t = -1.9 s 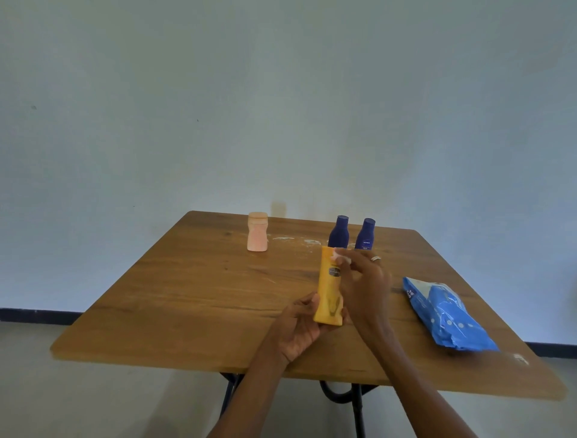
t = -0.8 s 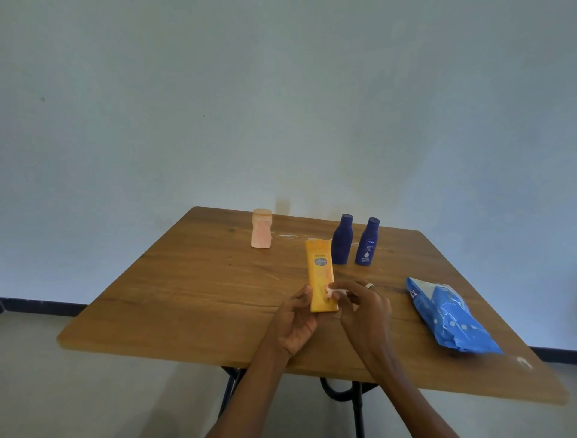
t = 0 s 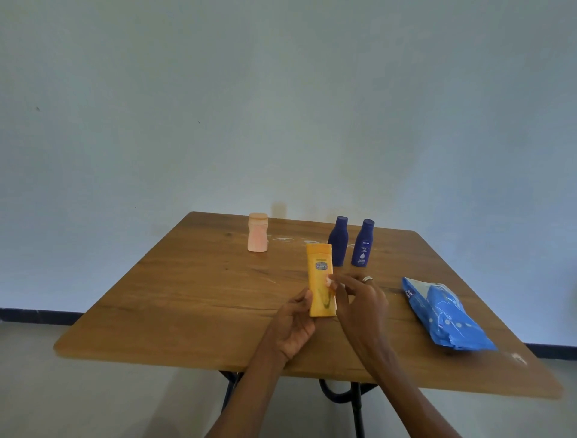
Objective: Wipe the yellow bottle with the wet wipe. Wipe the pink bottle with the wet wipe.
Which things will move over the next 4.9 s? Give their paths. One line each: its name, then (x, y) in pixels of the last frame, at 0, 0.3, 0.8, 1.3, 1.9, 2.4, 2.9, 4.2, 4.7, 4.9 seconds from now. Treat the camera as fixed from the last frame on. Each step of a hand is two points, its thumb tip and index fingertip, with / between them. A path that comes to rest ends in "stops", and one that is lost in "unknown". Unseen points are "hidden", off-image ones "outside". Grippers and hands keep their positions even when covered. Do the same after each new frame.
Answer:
yellow lotion bottle: (321, 280) (321, 279) (310, 279) (307, 250) (300, 235) stops
pink bottle: (258, 233) (258, 233) (258, 233) (258, 233) (258, 233) (258, 233) (258, 233) (269, 229) (314, 270) (321, 279)
small crumpled wet wipe: (330, 282) (338, 316) (344, 302) (335, 291) (333, 273) (330, 272) (329, 276) (323, 274) (330, 286) (335, 298)
left hand: (316, 293)/(324, 285) (317, 289)/(326, 284) (306, 291)/(313, 282) (323, 256)/(305, 248) (304, 242)/(296, 235) (303, 246)/(295, 236) (303, 249)/(289, 238) (283, 233)/(263, 229) (328, 278)/(317, 277) (330, 289)/(323, 289)
right hand: (334, 287)/(332, 278) (341, 318)/(333, 311) (348, 305)/(344, 296) (338, 293)/(335, 285) (335, 275)/(332, 268) (332, 273)/(329, 266) (332, 276)/(329, 270) (326, 276)/(323, 269) (329, 297)/(327, 286) (332, 305)/(330, 295)

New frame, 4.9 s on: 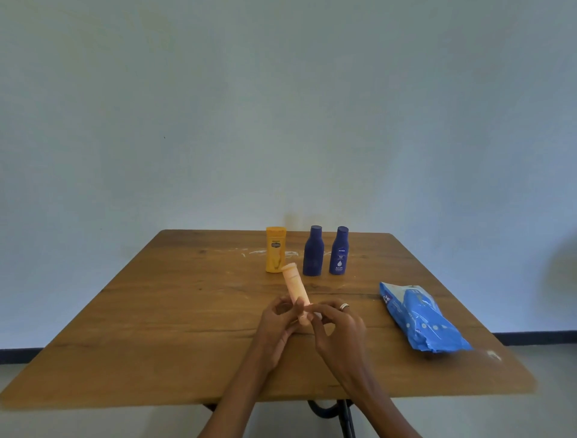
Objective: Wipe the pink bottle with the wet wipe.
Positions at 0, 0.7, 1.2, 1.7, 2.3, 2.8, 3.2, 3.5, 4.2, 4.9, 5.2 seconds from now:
pink bottle: (297, 293) (312, 304) (311, 303) (312, 308) (304, 302) (301, 301) (297, 301) (297, 297) (297, 298) (295, 297) (288, 295)
small crumpled wet wipe: (311, 312) (310, 272) (314, 295) (313, 278) (314, 275) (319, 277) (314, 275) (310, 290) (308, 276) (302, 279) (308, 318)
left hand: (305, 303)/(300, 303) (324, 320)/(313, 303) (317, 319)/(318, 310) (313, 315)/(319, 314) (305, 314)/(316, 311) (300, 308)/(309, 300) (295, 304)/(306, 299) (294, 302)/(302, 296) (294, 312)/(302, 300) (292, 311)/(300, 301) (287, 306)/(291, 298)
right hand: (308, 320)/(305, 310) (312, 279)/(313, 268) (314, 299)/(309, 290) (315, 285)/(315, 276) (315, 278)/(316, 269) (320, 281)/(321, 270) (317, 279)/(314, 269) (313, 307)/(307, 295) (308, 285)/(305, 270) (301, 286)/(298, 271) (311, 324)/(302, 310)

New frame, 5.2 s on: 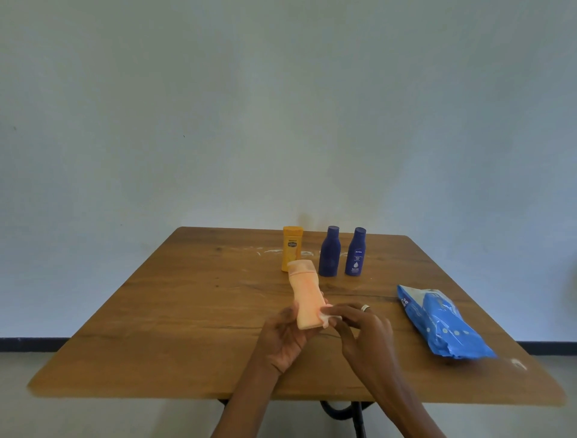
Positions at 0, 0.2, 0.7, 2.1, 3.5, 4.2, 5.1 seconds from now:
pink bottle: (307, 294) (304, 294) (307, 295) (309, 293) (319, 299) (314, 295) (312, 300)
small crumpled wet wipe: (328, 319) (320, 323) (315, 320) (311, 311) (335, 262) (328, 280) (326, 325)
left hand: (307, 305)/(309, 298) (306, 306)/(309, 299) (310, 313)/(311, 303) (306, 304)/(315, 299) (316, 310)/(326, 301) (310, 305)/(317, 295) (316, 312)/(314, 304)
right hand: (331, 324)/(322, 310) (323, 330)/(316, 314) (312, 333)/(311, 314) (311, 320)/(307, 304) (337, 265)/(339, 257) (328, 285)/(327, 275) (323, 334)/(322, 323)

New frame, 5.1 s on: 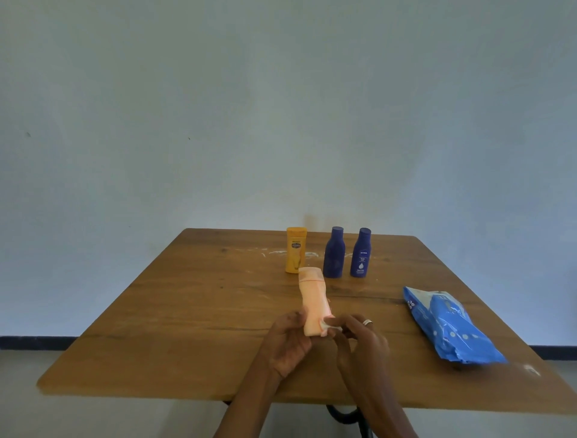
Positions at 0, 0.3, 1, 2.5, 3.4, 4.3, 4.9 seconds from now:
pink bottle: (315, 302) (312, 302) (311, 303) (327, 314) (313, 313) stops
small crumpled wet wipe: (328, 328) (313, 335) (317, 336) (328, 284) (325, 316) (329, 306) (328, 303)
left hand: (317, 314)/(317, 306) (311, 314)/(319, 311) (311, 308)/(315, 303) (341, 329)/(319, 305) (304, 311)/(313, 310) (307, 309)/(317, 305) (311, 320)/(321, 315)
right hand: (326, 337)/(325, 325) (307, 359)/(312, 333) (311, 350)/(318, 330) (332, 283)/(327, 272) (327, 320)/(322, 309) (325, 322)/(325, 308) (327, 310)/(328, 302)

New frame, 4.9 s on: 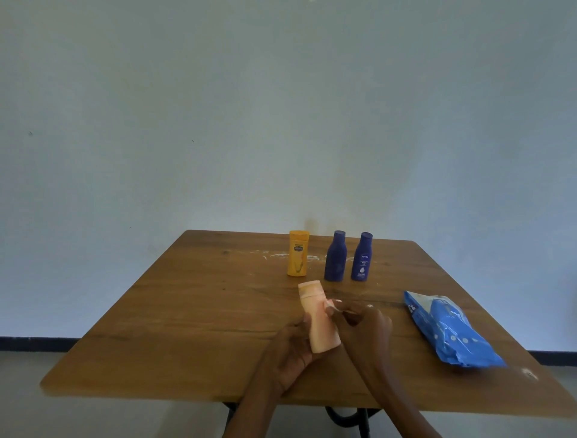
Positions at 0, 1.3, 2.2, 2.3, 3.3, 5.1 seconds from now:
small crumpled wet wipe: (332, 305) (338, 335) (309, 334) (308, 343) (303, 326) hidden
left hand: (315, 322)/(325, 317) (311, 320)/(322, 322) (308, 314)/(320, 321) (305, 315)/(320, 323) (305, 323)/(323, 324) (303, 316)/(316, 317)
right hand: (331, 313)/(332, 304) (335, 349)/(336, 338) (310, 360)/(311, 337) (309, 368)/(307, 344) (305, 343)/(304, 326) unknown

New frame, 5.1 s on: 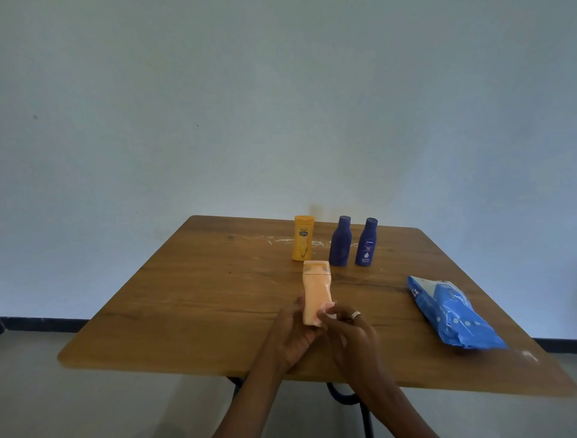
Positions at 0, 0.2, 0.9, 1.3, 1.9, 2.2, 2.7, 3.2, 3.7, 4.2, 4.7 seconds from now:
small crumpled wet wipe: hidden (328, 291) (331, 314) (321, 327) (323, 326) (318, 294) (308, 296) (332, 274) (331, 310) (332, 318) (339, 311)
left hand: (308, 297)/(321, 299) (312, 298)/(323, 295) (307, 300)/(319, 299) (312, 301)/(326, 307) (313, 302)/(326, 306) (317, 303)/(328, 297) (319, 303)/(325, 295) (316, 302)/(325, 297) (309, 302)/(320, 297) (306, 298)/(317, 296) (317, 301)/(321, 294)

